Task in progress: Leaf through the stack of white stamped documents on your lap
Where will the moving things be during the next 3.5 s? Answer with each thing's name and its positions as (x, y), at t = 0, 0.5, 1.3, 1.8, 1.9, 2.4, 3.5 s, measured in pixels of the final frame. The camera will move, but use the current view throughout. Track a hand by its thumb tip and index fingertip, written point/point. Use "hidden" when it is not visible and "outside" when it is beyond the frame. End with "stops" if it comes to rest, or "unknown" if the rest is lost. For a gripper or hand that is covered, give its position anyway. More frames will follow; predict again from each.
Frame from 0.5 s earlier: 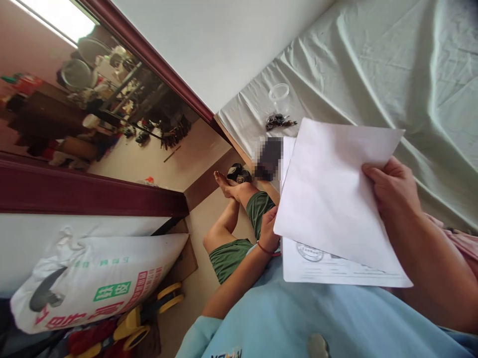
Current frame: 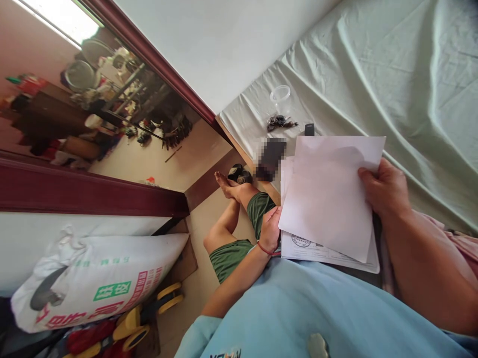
stack of white stamped documents: (330, 202) (327, 202) (330, 199) (325, 211) (325, 211) (324, 208) (318, 202)

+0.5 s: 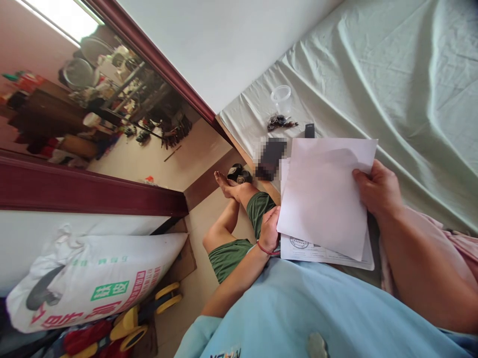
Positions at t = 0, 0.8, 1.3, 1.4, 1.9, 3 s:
right hand: (354, 171)/(354, 171) (373, 161)/(380, 178) (347, 174)/(355, 186) (348, 174)/(356, 186) (343, 175)/(353, 184) unknown

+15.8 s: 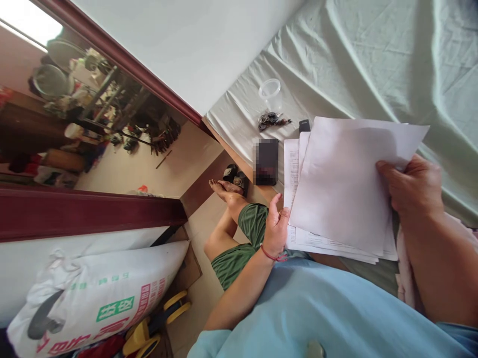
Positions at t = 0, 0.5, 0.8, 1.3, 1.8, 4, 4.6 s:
stack of white stamped documents: (347, 189) (350, 185) (352, 196) (346, 187) (345, 188) (338, 188) (339, 188)
left hand: (290, 205)/(286, 198) (292, 206)/(283, 200) (291, 206)/(289, 207) (295, 207)/(297, 210) (295, 206)/(290, 211) unknown
right hand: (378, 166)/(383, 165) (381, 164)/(388, 168) (372, 168)/(375, 163) (374, 166)/(375, 162) (374, 168)/(377, 170) (373, 168)/(372, 164) (373, 169)/(371, 166)

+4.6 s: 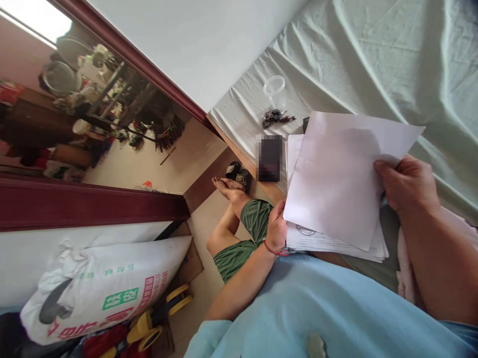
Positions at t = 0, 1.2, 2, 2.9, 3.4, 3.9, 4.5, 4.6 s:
stack of white stamped documents: (340, 185) (333, 194) (344, 195) (339, 193) (338, 194) (339, 189) (332, 199) (331, 201)
left hand: (292, 206)/(295, 203) (291, 201)/(294, 208) (291, 201)/(293, 208) (293, 201)/(295, 208) (295, 203)/(294, 214) (295, 209)/(293, 221) (294, 171)/(298, 170) (295, 173)/(299, 172)
right hand: (374, 166)/(372, 163) (416, 155)/(400, 151) (401, 154)/(397, 157) (375, 162)/(374, 165) (372, 164)/(372, 163) (372, 157)/(376, 147) (353, 176)/(352, 173) unknown

